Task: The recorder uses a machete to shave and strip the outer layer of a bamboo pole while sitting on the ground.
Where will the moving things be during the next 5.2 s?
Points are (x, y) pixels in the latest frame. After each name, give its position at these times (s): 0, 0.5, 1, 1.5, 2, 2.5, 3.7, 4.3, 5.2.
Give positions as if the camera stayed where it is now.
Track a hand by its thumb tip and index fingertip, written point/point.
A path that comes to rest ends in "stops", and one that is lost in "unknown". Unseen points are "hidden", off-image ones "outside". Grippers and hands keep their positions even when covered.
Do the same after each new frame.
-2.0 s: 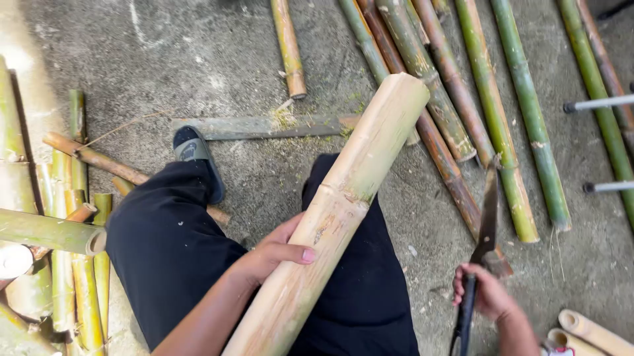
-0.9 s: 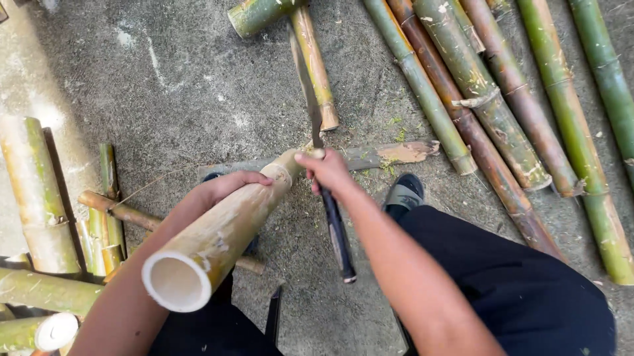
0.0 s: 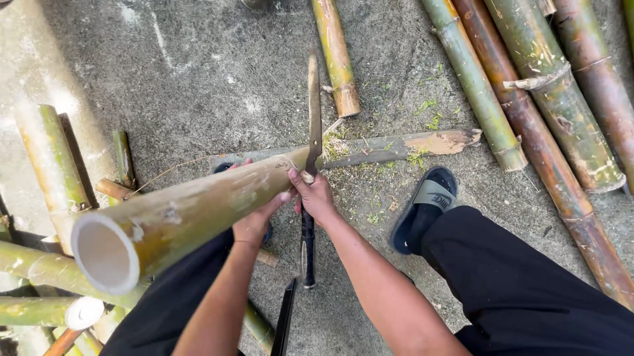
thick, partly shaved green bamboo pole: (196, 211) (172, 185) (180, 203) (176, 202) (174, 204) (176, 204) (178, 207) (182, 201) (183, 208)
machete with a long black handle: (311, 170) (302, 192) (305, 185) (301, 182) (304, 179) (304, 180) (303, 177) (306, 176) (303, 181)
left hand: (288, 196)/(242, 164) (263, 168)/(229, 150) (276, 173)/(241, 154) (277, 171)/(243, 153) (275, 172)/(242, 152) (273, 170)/(240, 156) (273, 169)/(238, 156) (273, 164)/(251, 163) (271, 169)/(252, 167)
right hand: (290, 172)/(291, 184) (301, 200)/(307, 212) (307, 199)/(311, 203) (303, 198)/(310, 201) (309, 197)/(317, 202) (308, 196)/(314, 203) (311, 199)/(317, 206) (310, 197)/(316, 206) (306, 199)/(316, 204)

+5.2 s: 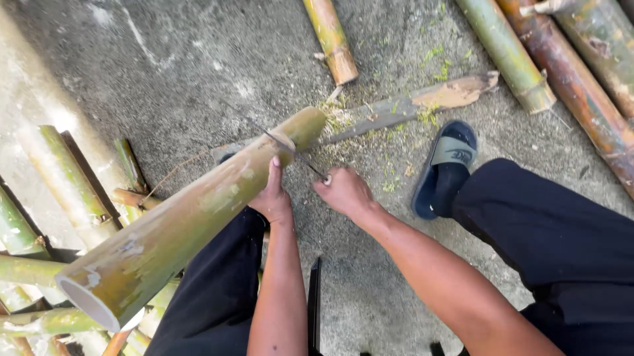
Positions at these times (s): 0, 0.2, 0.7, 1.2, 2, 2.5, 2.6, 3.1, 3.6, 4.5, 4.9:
thick, partly shaved green bamboo pole: (193, 213) (189, 209) (195, 211) (192, 212) (197, 210) (200, 214) (197, 213) (196, 204) (205, 209) (210, 204) (208, 209)
machete with a long black handle: (313, 168) (311, 169) (330, 161) (314, 166) (314, 169) (316, 163) (316, 166) (316, 166) (306, 175) (321, 162) (310, 167)
left hand: (277, 160)/(257, 160) (267, 158)/(249, 159) (269, 162)/(245, 160) (265, 158)/(245, 160) (262, 153)/(244, 159) (254, 160)/(237, 166) (253, 164)/(235, 168) (267, 167)/(243, 166) (265, 163)/(247, 164) (276, 167)/(254, 163) (276, 170)/(256, 164)
right hand: (318, 187)/(330, 190) (316, 185)/(326, 190) (330, 177)/(343, 187) (320, 184)/(330, 191) (319, 180)/(330, 185) (322, 183)/(332, 188) (322, 184)/(333, 191) (320, 177)/(333, 189) (309, 185)/(313, 183) (320, 179)/(323, 185) (318, 177)/(322, 180)

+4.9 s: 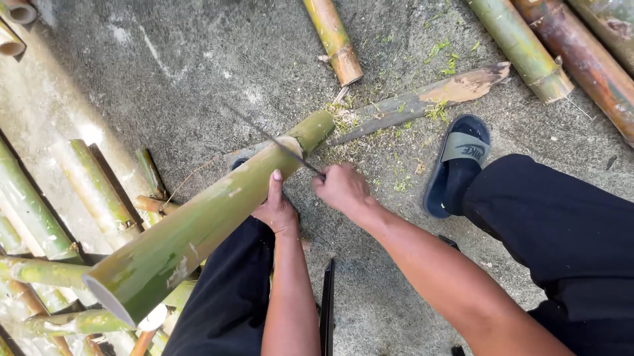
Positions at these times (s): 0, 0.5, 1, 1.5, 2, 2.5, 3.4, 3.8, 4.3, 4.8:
machete with a long black handle: (311, 168) (309, 168) (312, 163) (331, 152) (323, 163) (315, 165) (325, 163) (314, 176) (307, 172) (319, 166)
left hand: (275, 173)/(256, 167) (277, 171)/(258, 167) (279, 175)/(253, 170) (279, 176)/(255, 172) (287, 172)/(252, 165) (275, 175)/(255, 172) (273, 171)/(259, 172) (263, 172)/(250, 173) stops
right hand: (319, 178)/(324, 181) (319, 177)/(323, 181) (322, 176)/(328, 183) (333, 169)/(343, 175) (327, 175)/(335, 179) (321, 184)/(332, 189) (324, 182)/(331, 187) (319, 184)/(323, 187) (315, 187)/(328, 193) (323, 178)/(334, 188)

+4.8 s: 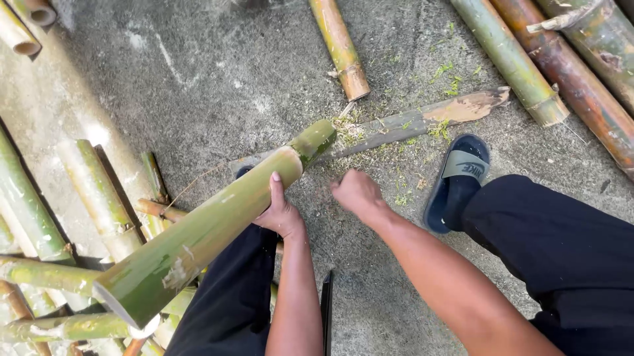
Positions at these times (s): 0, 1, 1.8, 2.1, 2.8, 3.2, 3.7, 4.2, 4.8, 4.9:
thick, partly shaved green bamboo pole: (216, 218) (225, 204) (241, 243) (252, 230) (239, 220) (248, 221) (264, 227) (267, 221) (267, 223) (269, 226)
machete with a long black handle: (329, 171) (338, 172) (336, 187) (336, 190) (332, 188) (328, 186) (340, 180) (343, 183) (333, 183) (344, 180)
left hand: (273, 174)/(259, 175) (272, 196)/(258, 182) (205, 342)/(137, 306) (215, 313)/(161, 293) (303, 188)/(281, 177) (304, 184)/(280, 176) (309, 187)/(287, 176) stops
right hand: (332, 183)/(342, 193) (337, 187)/(347, 198) (337, 203)/(349, 215) (336, 201)/(349, 215) (336, 201)/(340, 207) (334, 195)/(336, 197) (336, 187)/(343, 195) (338, 188)/(342, 192) (333, 189)/(338, 197) (344, 187)/(344, 188)

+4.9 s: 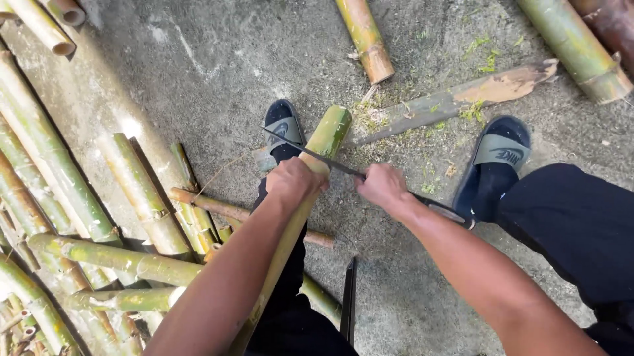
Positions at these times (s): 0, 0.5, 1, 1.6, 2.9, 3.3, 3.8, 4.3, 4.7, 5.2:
machete with a long black handle: (363, 177) (359, 180) (355, 179) (359, 179) (350, 185) (355, 181) (349, 185) (363, 176) (351, 187) (368, 166)
left hand: (324, 185)/(304, 176) (330, 185)/(302, 174) (325, 187)/(304, 178) (326, 188)/(304, 177) (324, 187)/(299, 179) (323, 190)/(302, 182) (316, 209)/(292, 195) (315, 211)/(292, 197) (314, 207)/(292, 195) (314, 210)/(288, 192)
right hand: (363, 185)/(363, 185) (355, 188)/(362, 193) (353, 186)/(359, 191) (353, 184)/(361, 188) (348, 190)/(357, 198) (343, 185)/(357, 193) (346, 192)/(352, 201) (353, 182)/(366, 192) (344, 192)/(353, 197) (360, 173)/(372, 185)

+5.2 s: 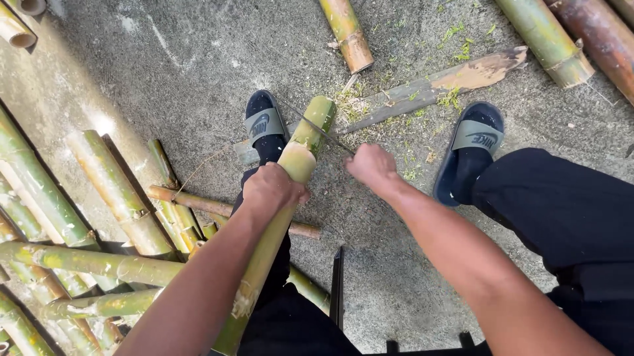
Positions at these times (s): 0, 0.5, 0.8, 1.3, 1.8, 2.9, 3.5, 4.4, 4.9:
machete with a long black handle: (355, 155) (343, 173) (348, 172) (351, 173) (348, 170) (339, 176) (349, 170) (348, 176) (348, 168)
right hand: (346, 162)/(359, 174) (340, 177)/(351, 184) (346, 179)/(352, 183) (348, 177)/(357, 187) (342, 178)/(348, 181) (337, 182)/(343, 186) (345, 176)/(355, 179) (341, 182)/(348, 187) (344, 174)/(353, 183)

